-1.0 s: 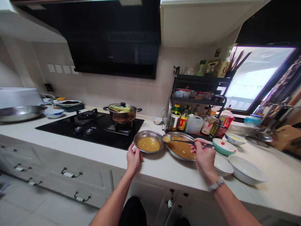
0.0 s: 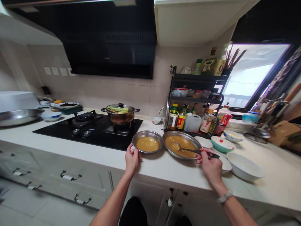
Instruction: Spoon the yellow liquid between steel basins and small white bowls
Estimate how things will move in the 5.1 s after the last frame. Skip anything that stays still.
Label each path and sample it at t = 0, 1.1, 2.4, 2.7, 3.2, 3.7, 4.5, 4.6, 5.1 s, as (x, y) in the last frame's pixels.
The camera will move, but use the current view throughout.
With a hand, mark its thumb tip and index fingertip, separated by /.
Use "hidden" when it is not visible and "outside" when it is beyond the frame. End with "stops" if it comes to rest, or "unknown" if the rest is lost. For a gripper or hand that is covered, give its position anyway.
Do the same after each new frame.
steel ladle with dark handle: (190, 150) (171, 141) (191, 144) (180, 139) (178, 137) (190, 149) (185, 141) (180, 140) (176, 137)
right hand: (201, 149)/(201, 149) (177, 143)/(175, 142) (203, 142)/(204, 143) (190, 135)/(191, 137) (188, 146)/(185, 143) (200, 147)/(199, 148) (195, 138)/(197, 139) (190, 137)/(191, 138) (183, 147)/(181, 143)

